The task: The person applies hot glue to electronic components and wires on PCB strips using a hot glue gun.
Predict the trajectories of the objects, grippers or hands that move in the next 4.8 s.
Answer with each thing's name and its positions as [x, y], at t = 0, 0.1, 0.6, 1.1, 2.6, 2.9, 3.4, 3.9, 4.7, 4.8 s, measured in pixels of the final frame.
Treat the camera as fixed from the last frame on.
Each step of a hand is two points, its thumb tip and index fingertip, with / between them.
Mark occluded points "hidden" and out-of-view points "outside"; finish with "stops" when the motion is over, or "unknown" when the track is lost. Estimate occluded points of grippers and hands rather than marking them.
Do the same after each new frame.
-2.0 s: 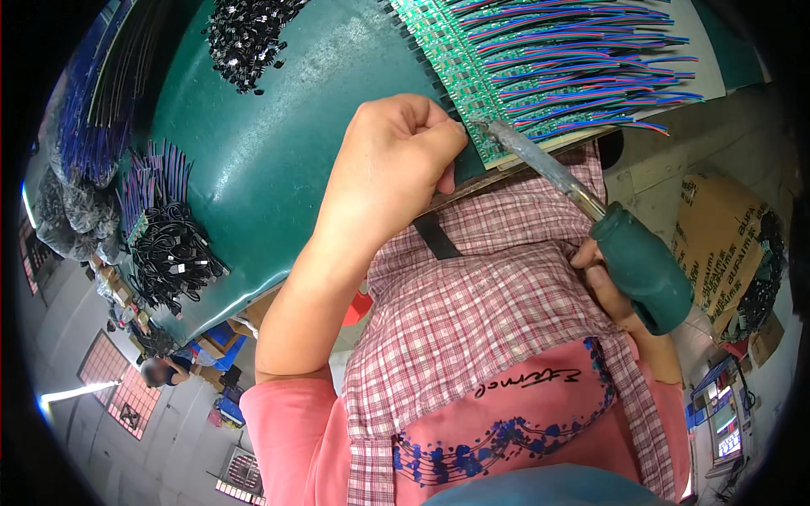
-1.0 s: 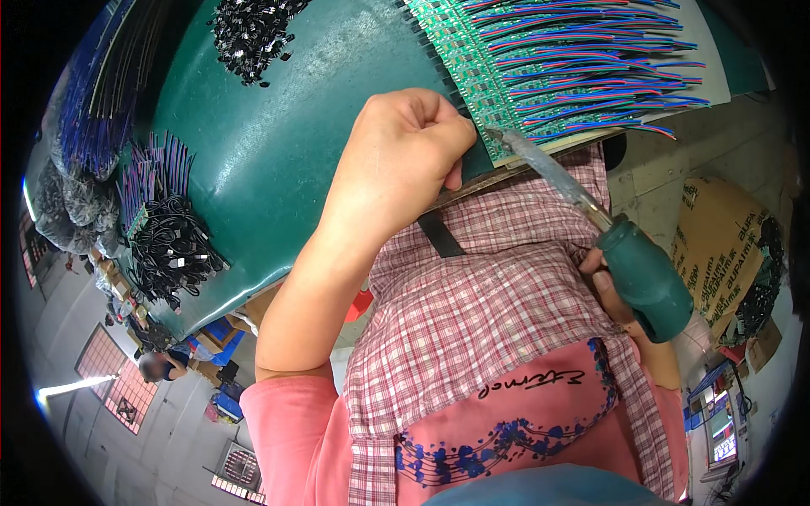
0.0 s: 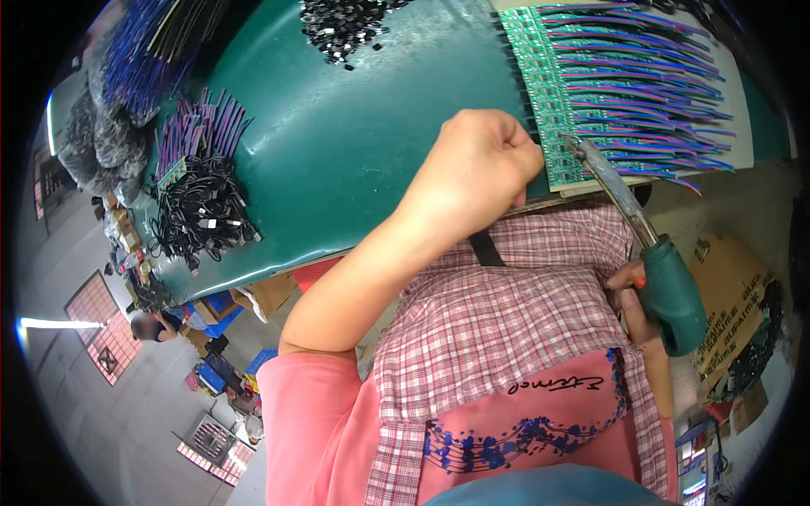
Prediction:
green gun-shaped soldering/glue tool: [666, 272] [668, 268] [672, 264] [640, 199] [648, 294] [643, 296] [645, 302] [647, 296] [672, 277] [675, 273]
small black three-pin component: hidden hidden [427, 82] [581, 244] [543, 163] stops
left hand: [533, 147]/[523, 164] [464, 96]/[459, 95] [420, 94]/[417, 82] [568, 251]/[574, 232] [534, 162]/[524, 177] [533, 161]/[524, 176] unknown
right hand: [620, 293]/[620, 270] [621, 290]/[622, 265] [611, 282]/[611, 261] [581, 255]/[589, 216] [602, 302]/[606, 286] [606, 304]/[609, 290] [611, 307]/[614, 296] [603, 300]/[611, 282] [626, 297]/[625, 278] [624, 294]/[625, 272]

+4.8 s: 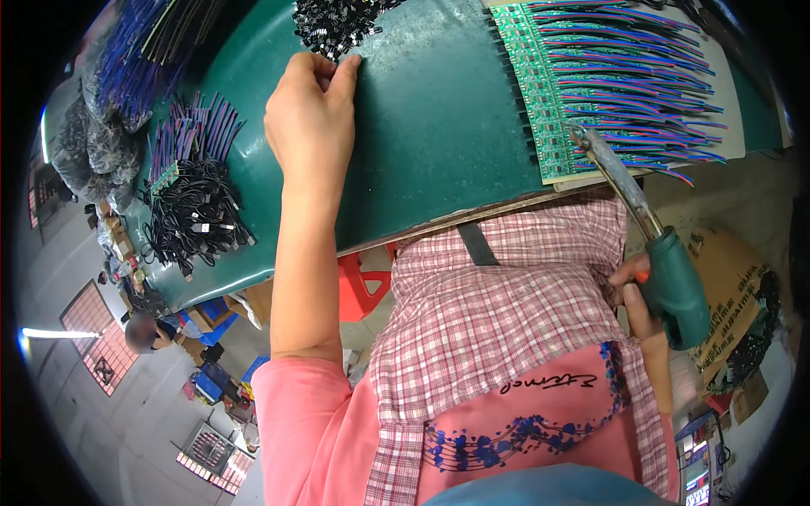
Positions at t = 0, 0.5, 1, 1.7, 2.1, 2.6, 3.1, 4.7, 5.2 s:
green gun-shaped soldering/glue tool: [671, 266] [656, 204] [624, 176] [647, 237] [644, 292] [644, 297] [637, 300] hidden [729, 120]
small black three-pin component: [344, 59] [538, 205] [561, 245] [529, 189] [530, 172] [533, 173] [533, 173] hidden hidden
left hand: [340, 59]/[326, 65] [522, 208]/[511, 197] [534, 240]/[548, 245] [529, 193]/[525, 201] [525, 171]/[516, 185] [528, 170]/[519, 184] [526, 171]/[518, 185] [507, 183]/[502, 196] [552, 159]/[561, 75]
right hand: [621, 288]/[621, 267] [592, 259]/[597, 213] [573, 252]/[581, 221] [588, 260]/[593, 228] [598, 304]/[601, 290] [599, 305]/[602, 290] [605, 304]/[606, 294] unknown

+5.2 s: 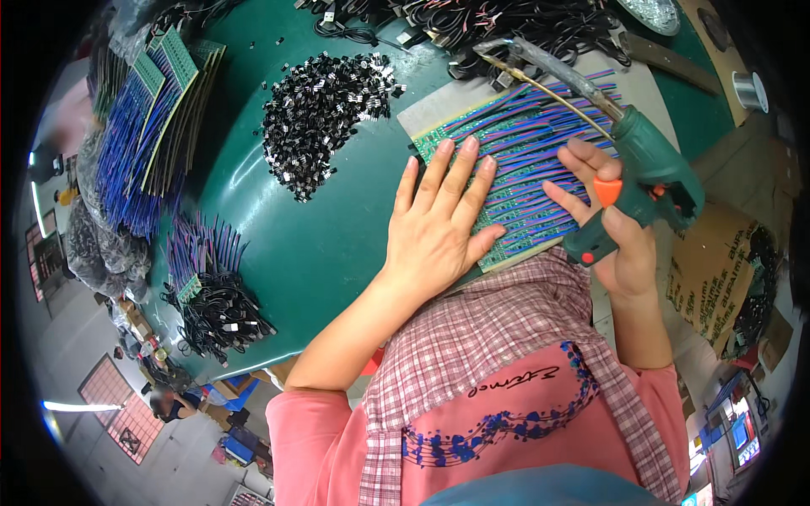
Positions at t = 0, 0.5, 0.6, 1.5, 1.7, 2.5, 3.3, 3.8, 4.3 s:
green gun-shaped soldering/glue tool: [648, 162] [745, 229] [781, 220] [673, 34] [694, 34] hidden [779, 297] [573, 229] [601, 213]
bunch of coiled black USB cables: hidden hidden hidden [634, 28] [636, 11] [575, 40] [347, 154] [470, 326] [469, 313]
left hand: [497, 234]/[491, 166] [574, 109]/[556, 74] [569, 110]/[553, 74] [622, 29]/[599, 16] [664, 42]/[641, 17] unknown
right hand: [621, 215]/[606, 166] [716, 261]/[711, 204] [730, 242]/[736, 192] [646, 50]/[656, 29] [648, 33]/[648, 10] unknown

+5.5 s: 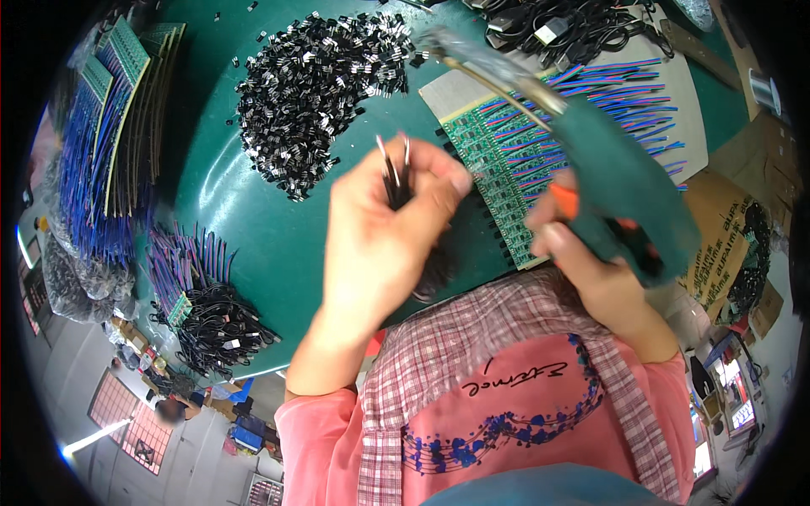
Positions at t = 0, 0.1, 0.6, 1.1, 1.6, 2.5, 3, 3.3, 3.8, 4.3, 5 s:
green gun-shaped soldering/glue tool: [607, 167] [635, 207] [612, 241] [615, 244] [619, 244] [614, 245] [610, 250] [612, 246] [621, 152] [592, 167] [583, 170]
bunch of coiled black USB cables: [420, 247] [396, 151] [397, 132] [397, 131] [399, 134] [401, 135] [402, 137] [404, 137] [400, 233] [442, 244] [440, 271]
single coiled black USB cable: hidden hidden hidden hidden hidden hidden hidden hidden [416, 223] [369, 170] [369, 170]
left hand: [456, 178]/[454, 181] [442, 150]/[435, 156] [432, 134]/[416, 144] [431, 133]/[414, 143] [431, 133]/[415, 141] [429, 133]/[417, 142] [433, 132]/[417, 140] [434, 133]/[416, 138] [418, 114]/[415, 127] [476, 240]/[476, 253] [481, 231]/[472, 227]
right hand: [544, 238]/[546, 187] [565, 253]/[563, 211] [561, 270]/[555, 261] [564, 274]/[564, 254] [564, 273]/[562, 259] [564, 281]/[561, 254] [564, 278]/[556, 266] [566, 275]/[559, 264] [569, 216]/[568, 164] [533, 240]/[529, 183] [526, 233]/[526, 194]

